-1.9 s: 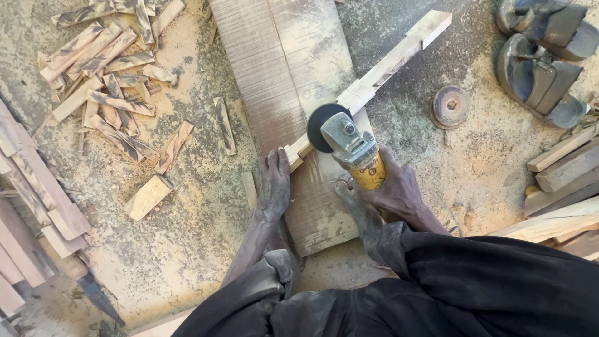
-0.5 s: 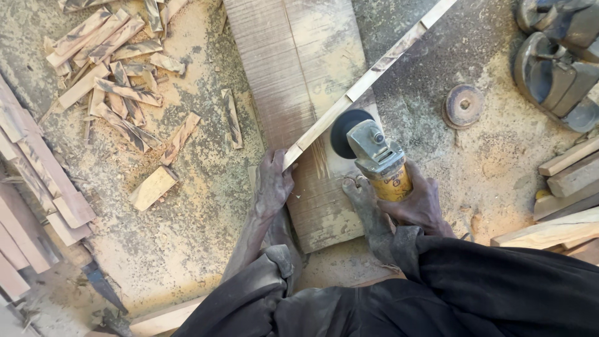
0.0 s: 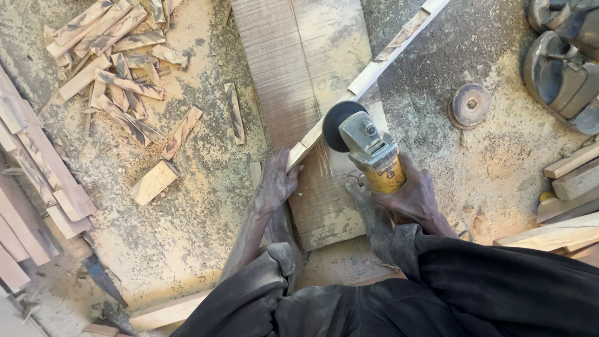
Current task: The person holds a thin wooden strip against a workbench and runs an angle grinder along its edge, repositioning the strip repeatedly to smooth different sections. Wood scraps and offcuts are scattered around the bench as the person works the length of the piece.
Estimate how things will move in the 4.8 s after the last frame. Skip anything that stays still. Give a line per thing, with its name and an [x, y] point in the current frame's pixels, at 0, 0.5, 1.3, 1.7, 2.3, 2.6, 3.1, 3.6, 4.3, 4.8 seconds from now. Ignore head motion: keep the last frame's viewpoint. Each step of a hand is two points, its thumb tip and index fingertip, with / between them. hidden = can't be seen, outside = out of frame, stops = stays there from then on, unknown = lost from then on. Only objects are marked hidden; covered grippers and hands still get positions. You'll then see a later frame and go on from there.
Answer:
yellow angle grinder: [367, 147] [359, 149] [351, 153] [361, 146] [359, 142] [360, 146] [359, 143] [357, 139] [354, 150] [379, 148]
right hand: [370, 192]/[390, 157] [367, 193]/[383, 151] [363, 195]/[377, 156] [364, 189]/[383, 152] [364, 186]/[383, 148] [364, 191]/[384, 148] [363, 185]/[381, 146] [363, 182]/[380, 146] [361, 193]/[376, 153] [382, 195]/[399, 161]

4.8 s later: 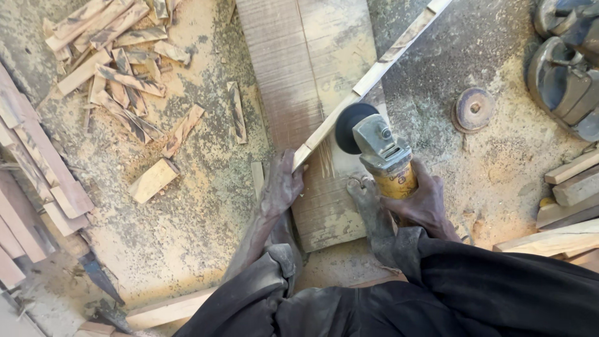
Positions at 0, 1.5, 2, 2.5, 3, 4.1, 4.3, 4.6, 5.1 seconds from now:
yellow angle grinder: [381, 150] [363, 159] [367, 160] [368, 158] [369, 149] [369, 158] [360, 162] [368, 157] [365, 149]
long notched wooden strip: [368, 81] [371, 90] [379, 95] [377, 97] [377, 96] [375, 94] stops
left hand: [303, 165]/[295, 147] [295, 171]/[296, 152] [301, 171]/[296, 147] [297, 177]/[294, 148] [302, 174]/[294, 146] [305, 171]/[290, 145] [304, 172]/[290, 146] stops
right hand: [383, 197]/[401, 163] [373, 200]/[389, 161] [375, 205]/[392, 161] [375, 201]/[393, 162] [373, 189]/[390, 157] [375, 203]/[393, 163] [370, 207]/[387, 160] [371, 201]/[392, 158] [370, 193]/[391, 150]

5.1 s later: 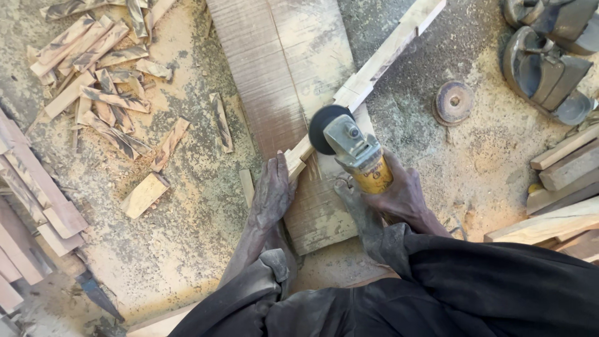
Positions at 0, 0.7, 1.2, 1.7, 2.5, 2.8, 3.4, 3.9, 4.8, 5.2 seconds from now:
yellow angle grinder: [353, 149] [350, 160] [350, 164] [349, 164] [352, 160] [359, 148] [361, 154] [349, 154] [355, 154] [359, 150]
long notched wooden strip: [355, 92] [354, 95] [350, 90] [349, 88] [338, 84] [337, 82] [334, 77] [343, 88] stops
left hand: [292, 178]/[278, 151] [293, 180]/[280, 153] [292, 185]/[284, 158] [291, 183]/[285, 157] [302, 182]/[302, 176] [304, 182]/[307, 179] [300, 168]/[274, 152] [294, 175]/[281, 153] [295, 173]/[283, 157] [296, 176]/[283, 162]
right hand: [361, 192]/[378, 149] [360, 204]/[376, 158] [364, 206]/[375, 161] [364, 206]/[376, 161] [364, 203]/[376, 162] [369, 194]/[382, 151] [367, 200]/[381, 160] [358, 195]/[373, 155] [362, 198]/[377, 159] [366, 194]/[381, 155]

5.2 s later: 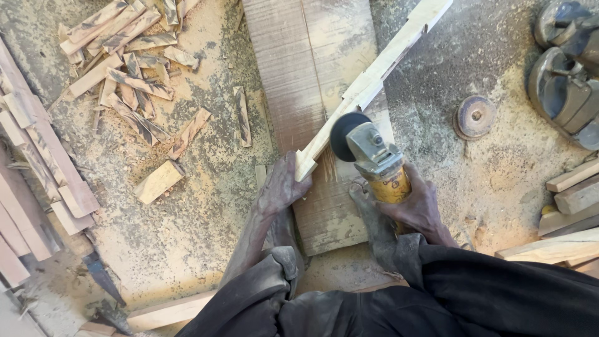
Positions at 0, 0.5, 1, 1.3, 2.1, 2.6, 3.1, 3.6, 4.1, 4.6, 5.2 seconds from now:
yellow angle grinder: [373, 156] [373, 157] [372, 150] [361, 162] [359, 168] [360, 161] [363, 157] [365, 157] [375, 157] [381, 156] [369, 157]
long notched wooden strip: [364, 88] [361, 89] [361, 86] [358, 88] [352, 86] [349, 86] [349, 87] [348, 91] [351, 94] stops
left hand: [308, 177]/[296, 162] [311, 179]/[301, 170] [309, 180]/[304, 170] [311, 182]/[311, 172] [310, 182]/[308, 181] [310, 179]/[312, 183] [311, 177]/[319, 175] [310, 185]/[322, 178] [318, 191]/[316, 202] [320, 194]/[315, 197] [321, 195]/[316, 195]
right hand: [376, 201]/[395, 164] [375, 201]/[393, 164] [378, 195]/[395, 151] [373, 207]/[387, 165] [372, 214]/[385, 168] [368, 205]/[384, 164] [368, 198]/[385, 164] [371, 200]/[386, 160] [381, 200]/[398, 160] [386, 201]/[404, 162] [379, 205]/[392, 161]

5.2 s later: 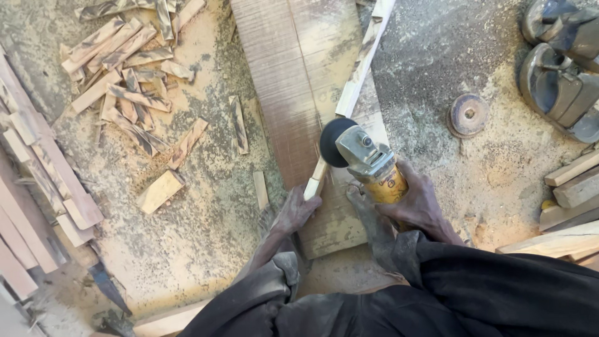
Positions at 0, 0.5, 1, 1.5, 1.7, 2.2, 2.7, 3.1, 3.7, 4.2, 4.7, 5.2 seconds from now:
yellow angle grinder: [366, 159] [368, 162] [369, 163] [368, 174] [369, 168] [366, 163] [369, 169] [370, 163] [369, 165] [374, 167] [375, 171] [370, 176]
long notched wooden strip: [349, 98] [359, 103] [360, 105] [363, 109] [363, 109] [363, 108] [365, 111] [366, 110] [370, 110] [374, 110] [379, 118] [380, 119]
left hand: [320, 198]/[316, 198] [322, 198]/[310, 183] [321, 200]/[305, 183] [322, 195]/[302, 183] [324, 192]/[303, 181] [322, 190]/[302, 181] [317, 195]/[297, 176] [318, 196]/[298, 173] [316, 195]/[301, 179] [312, 193]/[300, 172] [304, 203]/[303, 175] [302, 198]/[300, 174]
right hand: [378, 206]/[389, 162] [379, 207]/[392, 164] [379, 208]/[394, 163] [379, 219]/[391, 174] [381, 213]/[394, 170] [375, 207]/[392, 163] [380, 214]/[394, 166] [377, 209]/[394, 164] [377, 210]/[393, 164] [385, 212]/[400, 169] [381, 214]/[398, 172] [380, 218]/[396, 174]

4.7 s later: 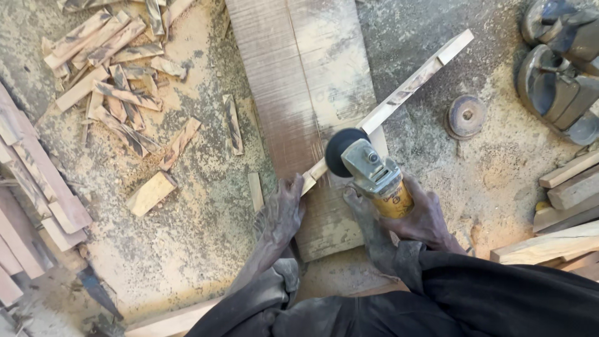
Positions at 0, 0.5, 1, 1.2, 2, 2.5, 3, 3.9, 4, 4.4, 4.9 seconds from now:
long notched wooden strip: [376, 117] [377, 119] [376, 115] [376, 114] [376, 112] [375, 111] [373, 110] [369, 105] [368, 105] [364, 104] [357, 103]
left hand: [300, 203]/[299, 175] [298, 198]/[296, 174] [299, 194]/[295, 177] [297, 193]/[295, 177] [299, 193]/[296, 178] [297, 190]/[296, 177] [298, 192]/[296, 178] [304, 185]/[297, 180] [306, 186]/[298, 180] [313, 189]/[302, 175] [318, 198]/[306, 183]
right hand: [377, 215]/[395, 173] [377, 219]/[392, 174] [381, 218]/[395, 182] [381, 221]/[392, 178] [390, 219]/[401, 172] [385, 217]/[397, 173] [382, 221]/[393, 178] [386, 218]/[401, 171] [384, 218]/[398, 176] [383, 213]/[397, 174] [381, 211]/[391, 164]

